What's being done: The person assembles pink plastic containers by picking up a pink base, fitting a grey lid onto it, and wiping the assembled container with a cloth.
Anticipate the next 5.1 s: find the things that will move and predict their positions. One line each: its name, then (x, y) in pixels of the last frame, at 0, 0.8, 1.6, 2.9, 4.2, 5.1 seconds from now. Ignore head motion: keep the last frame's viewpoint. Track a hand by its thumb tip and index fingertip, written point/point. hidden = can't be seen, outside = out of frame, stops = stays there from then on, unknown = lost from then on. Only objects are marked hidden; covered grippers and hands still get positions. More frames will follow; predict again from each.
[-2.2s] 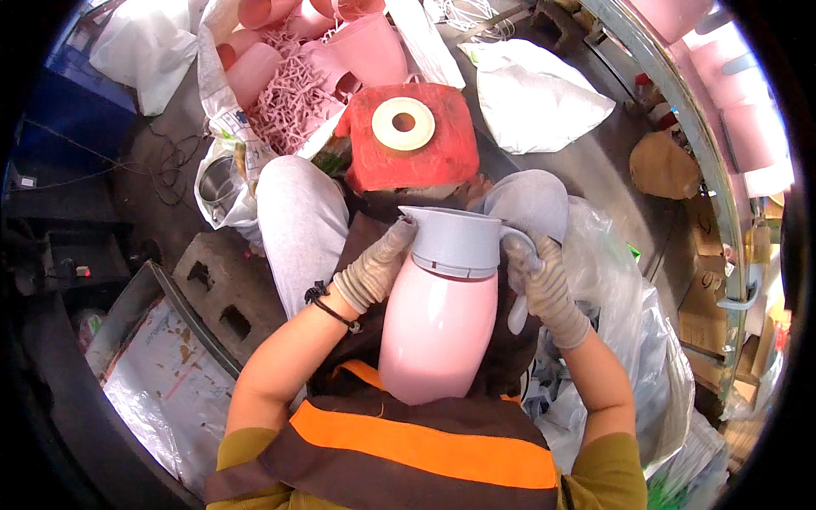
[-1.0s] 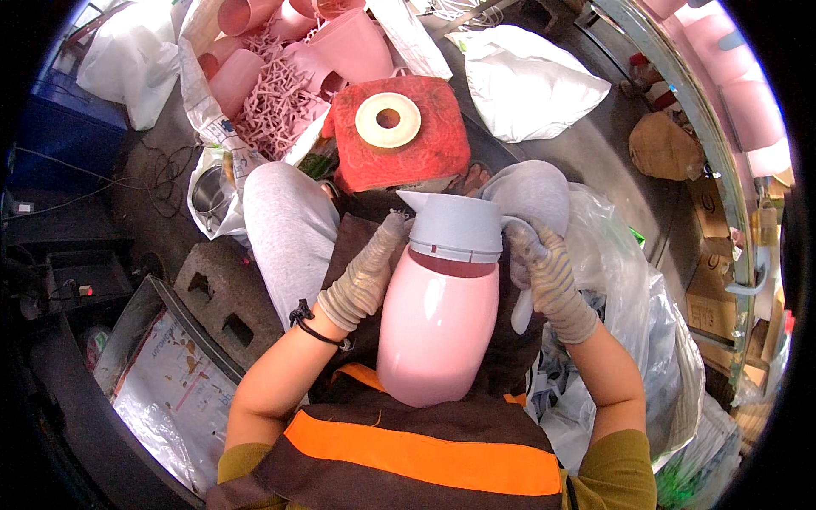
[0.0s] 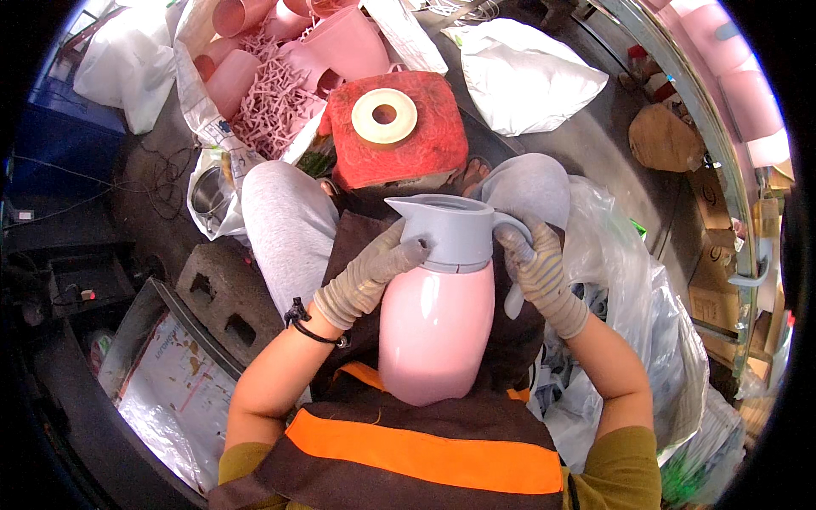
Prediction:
pink plastic jug body: (436, 331) (431, 345) (439, 335) (428, 121) hidden hidden
grey jug lid with spout and handle: (451, 231) (445, 247) (460, 243) (426, 63) hidden hidden
cream ring-shaped disc: (384, 116) (384, 116) (384, 116) (354, 53) (378, 123) (395, 121)
left hand: (425, 243)/(448, 217) (439, 265)/(453, 225) (402, 144)/(375, 118) (345, 37)/(364, 40) (403, 152)/(376, 125) (412, 149)/(387, 122)
right hand: (499, 228)/(497, 222) (495, 241)/(494, 222) (496, 291)/(502, 233) (461, 129)/(488, 73) unknown

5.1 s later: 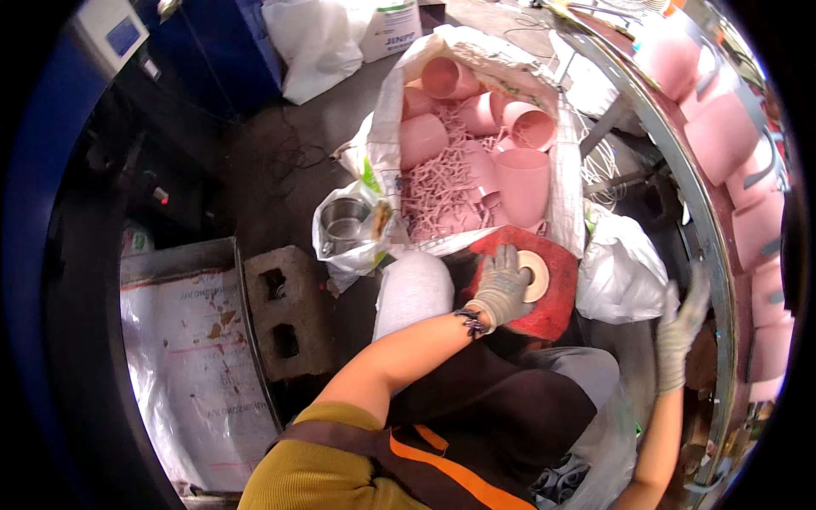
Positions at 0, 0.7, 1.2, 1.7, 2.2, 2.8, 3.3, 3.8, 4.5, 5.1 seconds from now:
pink plastic jug body: hidden (209, 354) (227, 294) (376, 326) (396, 311) (424, 328) (464, 413) (517, 422) (537, 452) (498, 435)
thin pink plastic sprue: hidden hidden (295, 265) (444, 352) (456, 350) (475, 345) hidden hidden hidden hidden
grey jug lid with spout and handle: hidden hidden hidden hidden hidden hidden hidden hidden (589, 456) (599, 369)
left hand: (529, 305)/(523, 274) (226, 299)/(207, 293) (175, 268)/(180, 265) (316, 249)/(322, 237) (420, 309)/(442, 282) (401, 270)/(428, 250) (471, 344)/(483, 330) (542, 374)/(530, 370) (572, 420)/(575, 411) (535, 385)/(545, 378)
right hand: (679, 284)/(701, 263) (604, 303)/(613, 285) (457, 316)/(457, 293) (427, 369)/(428, 341) (418, 352)/(417, 333) (442, 394)/(438, 372) (665, 314)/(668, 284) (514, 479)/(516, 475) (606, 449)/(615, 436) (604, 407)/(625, 389)

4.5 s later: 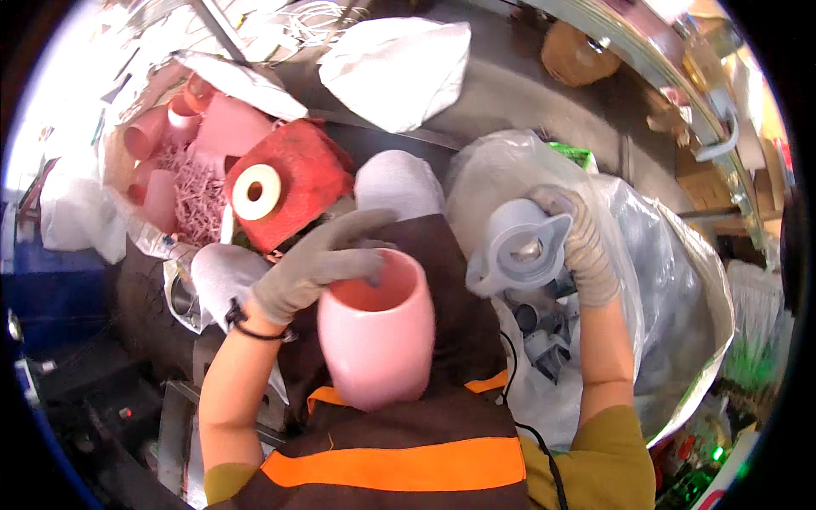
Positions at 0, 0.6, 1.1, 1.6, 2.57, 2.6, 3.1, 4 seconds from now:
pink plastic jug body: (376, 330) (326, 345) (338, 333) (320, 344) (329, 341) (328, 341) (330, 346) (351, 345)
grey jug lid with spout and handle: (520, 247) (329, 194) (306, 227) (303, 246) (304, 247) (304, 247) (306, 262) (330, 265)
left hand: (370, 266)/(388, 245) (297, 275)/(325, 249) (303, 282)/(323, 262) (270, 294)/(323, 239) (281, 283)/(323, 237) (281, 282)/(323, 238) (265, 282)/(325, 240) (290, 242)/(290, 214)
right hand: (534, 223)/(526, 201) (394, 215)/(408, 166) (367, 202)/(365, 201) (355, 217)/(357, 212) (355, 219)/(355, 217) (355, 219)/(355, 217) (360, 231)/(356, 221) (373, 268)/(369, 233)

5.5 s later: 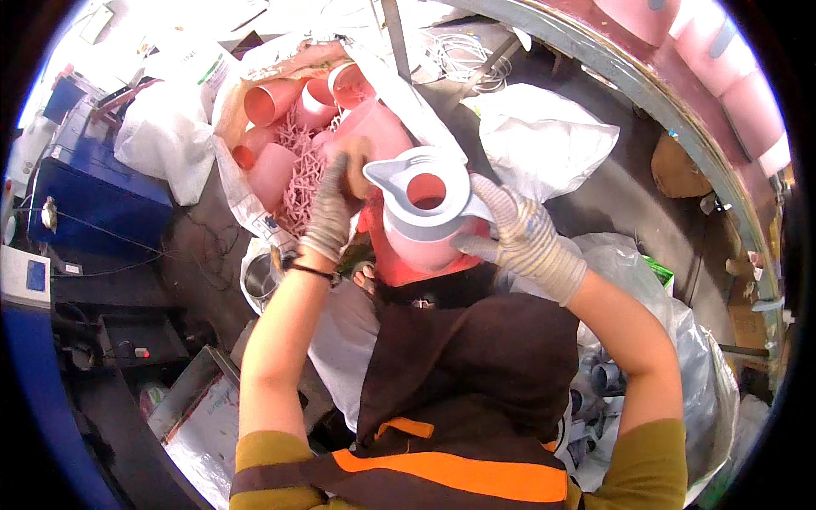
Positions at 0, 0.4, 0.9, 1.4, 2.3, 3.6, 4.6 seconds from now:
cream ring-shaped disc: (356, 166) (424, 43) (346, 135) (417, 215) stops
pink plastic jug body: (425, 242) (441, 233) (486, 233) (686, 49) outside stops
grey jug lid with spout and handle: (425, 193) (445, 191) (497, 164) hidden hidden hidden hidden
left hand: (338, 150)/(358, 148) (426, 139)/(389, 53) (363, 152)/(357, 143) (439, 243)/(418, 215) (409, 217)/(410, 199) (250, 215)/(266, 203) (419, 256)/(428, 260)
right hand: (464, 246)/(479, 178) (483, 215)/(485, 180) (551, 192)/(562, 147) unknown

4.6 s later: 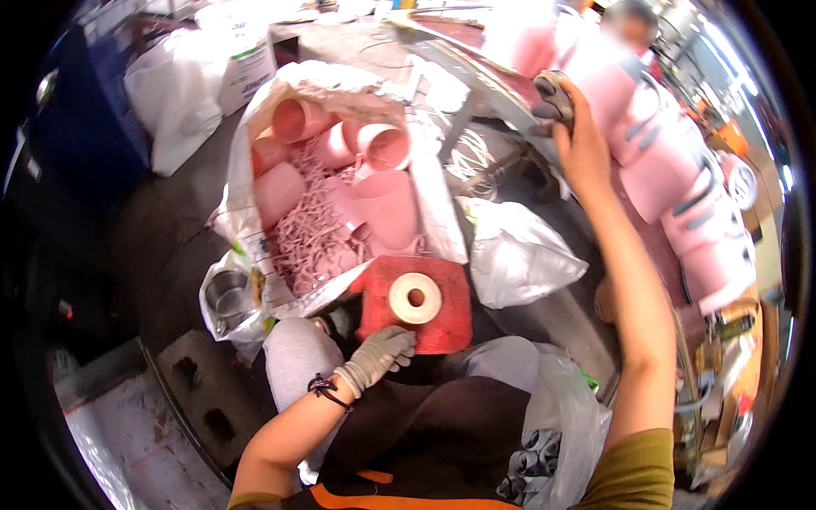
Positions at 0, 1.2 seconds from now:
stainless steel pot: (229, 296) (182, 345)
left hand: (414, 337)/(417, 342) (165, 369)/(161, 366)
right hand: (567, 132)/(572, 90) (256, 277)/(248, 273)

